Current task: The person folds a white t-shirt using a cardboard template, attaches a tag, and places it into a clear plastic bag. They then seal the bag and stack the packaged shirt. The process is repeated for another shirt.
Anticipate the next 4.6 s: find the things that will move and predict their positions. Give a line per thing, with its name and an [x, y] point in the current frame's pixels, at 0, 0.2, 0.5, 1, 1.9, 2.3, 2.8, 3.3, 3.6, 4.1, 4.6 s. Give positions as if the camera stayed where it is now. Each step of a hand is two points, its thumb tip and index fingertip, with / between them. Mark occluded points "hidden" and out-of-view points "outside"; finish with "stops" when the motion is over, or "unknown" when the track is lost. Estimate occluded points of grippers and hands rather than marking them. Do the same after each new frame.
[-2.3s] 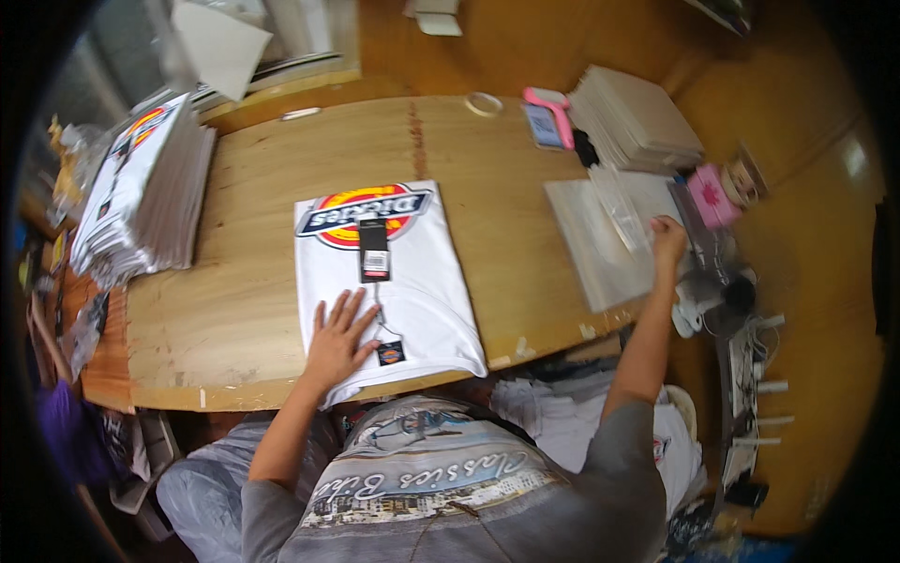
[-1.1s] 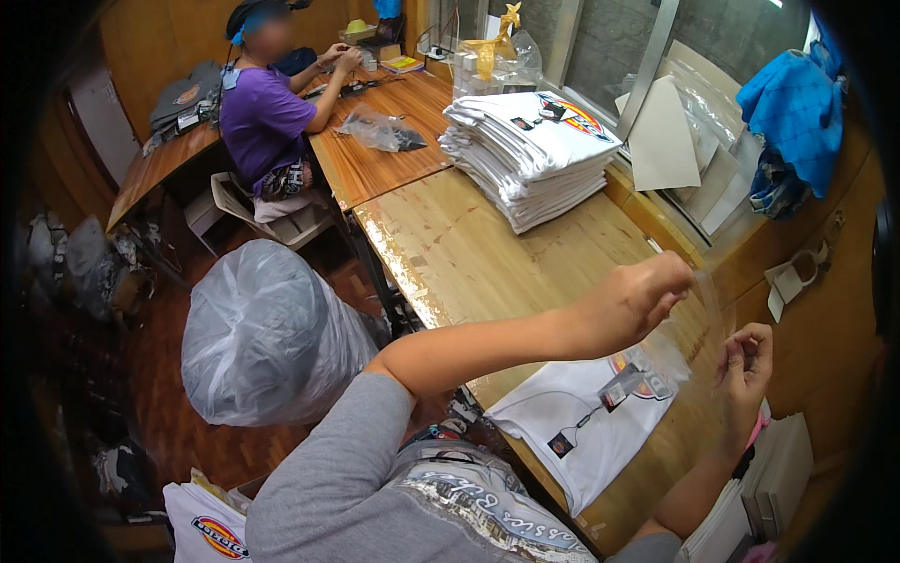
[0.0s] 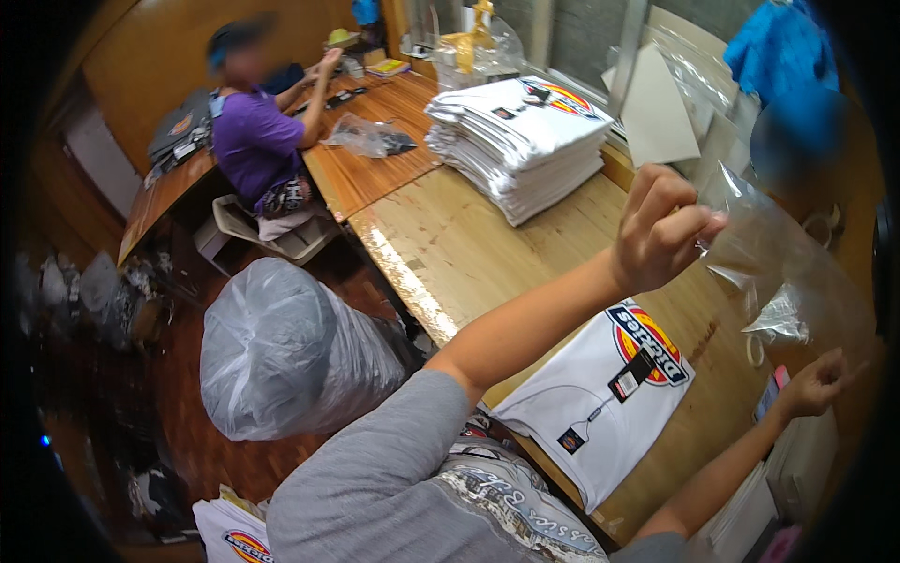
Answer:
clear plastic bag: [780, 267] [709, 285] [672, 292] [671, 292] [595, 238] stops
translucent white paper sheet: hidden hidden hidden hidden [743, 514] [743, 516] [751, 465] [703, 315] [683, 304] [658, 323] [655, 325]
black hang tag: [631, 376] [631, 376] [631, 376] [631, 376] [631, 376] [631, 376] [631, 376] [623, 380] [641, 372] [629, 358] [629, 358]
left hand: [710, 217]/[710, 199] [641, 252]/[645, 249] [622, 273]/[624, 270] [609, 280]/[609, 276] [493, 234]/[492, 216] [483, 248]/[481, 229] [581, 335]/[582, 312] [612, 390]/[618, 358] [630, 375]/[633, 367] [617, 327]/[617, 314] [584, 340]/[601, 325]
right hand: [835, 344]/[841, 342] [747, 357]/[747, 358] [696, 367]/[694, 360] [688, 362]/[693, 363] [734, 501]/[732, 507] [734, 508]/[734, 513] [754, 433]/[759, 434] [653, 359]/[651, 344] [626, 379]/[631, 363] [639, 392]/[640, 375] [637, 396]/[636, 376]

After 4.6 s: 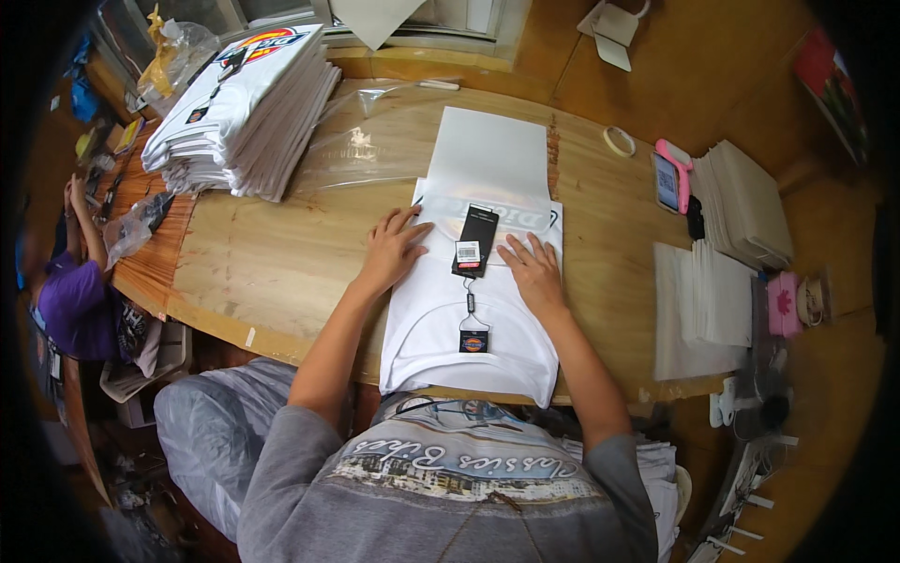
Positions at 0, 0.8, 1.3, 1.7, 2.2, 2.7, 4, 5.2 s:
translucent white paper sheet: [487, 183] [487, 183] [487, 183] [487, 183] [487, 183] [487, 183] [493, 178] [495, 200]
smartphone: [667, 182] [667, 182] [667, 182] [667, 182] [661, 184] [628, 176] [504, 275] [504, 275]
left hand: [422, 251]/[429, 225] [423, 256]/[428, 232] [425, 257]/[429, 234] [423, 256]/[438, 232] [418, 261]/[433, 236] [424, 256]/[439, 229] [460, 199]/[464, 187] [428, 195]/[442, 179]
right hand: [519, 265]/[503, 247] [540, 274]/[529, 257] [538, 281]/[528, 265] [626, 213]/[643, 199] [648, 205]/[679, 200] [621, 189]/[652, 177] [504, 212]/[502, 197] [530, 225]/[525, 209]

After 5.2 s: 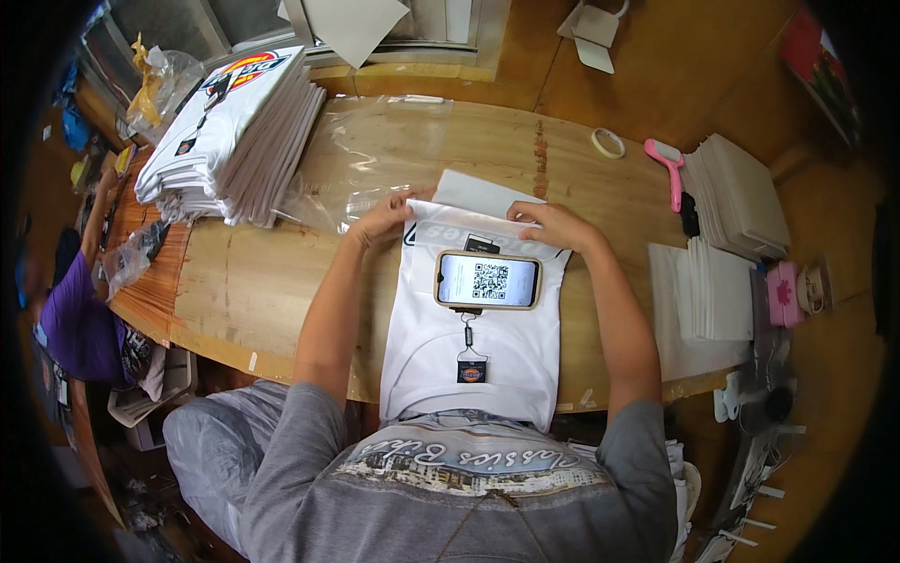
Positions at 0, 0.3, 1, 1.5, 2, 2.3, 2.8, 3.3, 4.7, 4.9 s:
clear plastic bag: [368, 162] [368, 162] [368, 162] [368, 162] [368, 162] [368, 162] [368, 162] [368, 169] [439, 151] [440, 87]
translucent white paper sheet: [485, 214] [489, 227] [493, 237] [489, 238] [486, 232] stops
left hand: [418, 213]/[432, 195] [430, 266]/[433, 239] [423, 285]/[427, 267] [431, 279]/[425, 256] [408, 311]/[396, 294] [406, 313]/[389, 290] [390, 359]/[385, 326] [355, 215]/[354, 202] [271, 110]/[297, 21] [235, 25]/outside
right hand: [522, 237]/[515, 221] [531, 240]/[523, 224] [601, 213]/[544, 221] [565, 285]/[541, 286] [561, 318]/[572, 296] [562, 329]/[581, 301] [555, 375]/[570, 345] [574, 319]/[579, 295] [573, 101]/[530, 101] [631, 59]/[603, 36]

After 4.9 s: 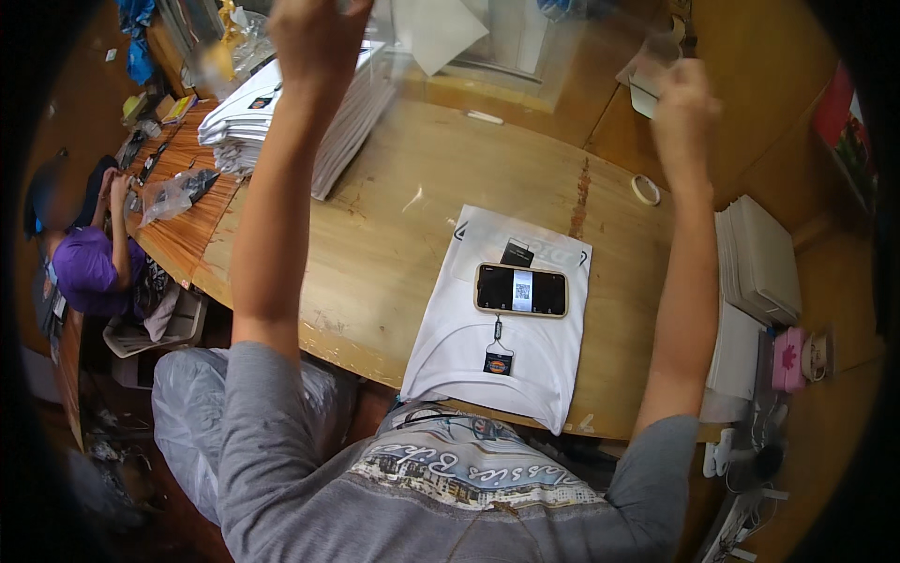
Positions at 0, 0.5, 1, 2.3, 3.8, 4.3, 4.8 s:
folded white Dickies t-shirt: [501, 318] [501, 318] [501, 318] [501, 318] [483, 259] [491, 327] [493, 328]
clear plastic bag: [506, 106] [558, 159] [538, 188] [519, 212] [486, 269] [499, 330] [498, 329]
translucent white paper sheet: [520, 245] [520, 245] [520, 245] [520, 245] [476, 207] [437, 302] [437, 301]
smartphone: [522, 290] [522, 290] [522, 290] [648, 295] [654, 308] stops
left hand: [354, 3]/outside [472, 194]/[474, 191] [466, 203]/[467, 200] [450, 238]/[449, 239] [428, 371]/[433, 369] [510, 350]/[529, 321] [516, 356]/[535, 322]
right hand: [673, 107]/[652, 84] [606, 226]/[602, 221] [597, 242]/[604, 239] [633, 317]/[648, 285] [590, 324]/[587, 324] [575, 385]/[568, 364] [570, 370]/[559, 351]

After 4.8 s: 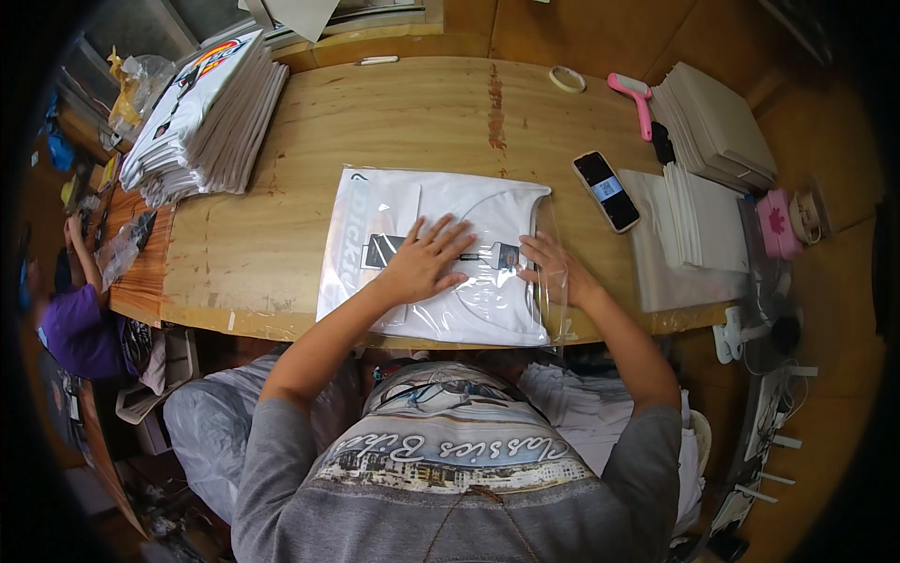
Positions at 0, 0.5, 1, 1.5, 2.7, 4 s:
folded white Dickies t-shirt: [433, 256] [433, 256] [433, 256] [433, 256] [462, 161] [431, 182]
clear plastic bag: [442, 256] [440, 256] [443, 257] [449, 259] [465, 148] [427, 192]
translucent white paper sheet: [373, 249] [373, 249] [373, 249] [373, 249] [451, 266] [424, 136]
left hand: [466, 278]/[476, 237] [505, 274]/[520, 239] [505, 275]/[523, 250] [508, 275]/[526, 250] outside/[357, 6] [355, 268]/[342, 246]
right hand: [534, 279]/[516, 263] [550, 218]/[535, 201] [554, 228]/[554, 223] [542, 330]/[545, 335] [604, 35]/[600, 22] [368, 302]/[369, 287]

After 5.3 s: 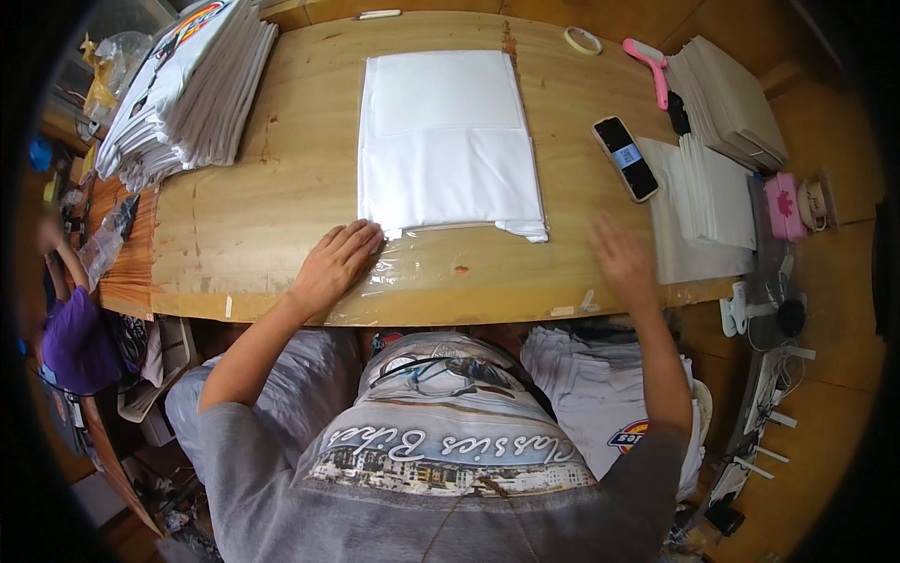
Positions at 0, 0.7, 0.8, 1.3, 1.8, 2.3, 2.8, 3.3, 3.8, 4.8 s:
folded white Dickies t-shirt: [447, 145] [447, 145] [447, 145] [447, 145] [447, 145] [447, 145] [437, 121] [470, 199] [458, 216] [453, 225]
clear plastic bag: [447, 158] [442, 147] [441, 145] [446, 141] [444, 142] [438, 143] [437, 121] [470, 199] [458, 216] [453, 225]
translucent white paper sheet: [443, 91] [443, 91] [443, 91] [443, 91] [443, 91] [443, 91] [434, 80] [476, 291] [465, 298] [461, 293]
left hand: [364, 263]/[380, 231] [359, 271]/[364, 251] [362, 254]/[362, 244] [364, 195]/[359, 200] [362, 202]/[352, 195] [405, 243]/[405, 203] [356, 174]/[348, 151] [379, 103]/[338, 79] [455, 165]/[447, 134] [368, 224]/[355, 206]
right hand: [606, 253]/[594, 227] [546, 210]/[546, 209] [546, 200]/[544, 203] [538, 174]/[542, 181] [546, 178]/[549, 168] [469, 228]/[487, 197] [528, 197]/[534, 171] [563, 99]/[573, 75] [464, 154]/[476, 125] [542, 235]/[545, 214]

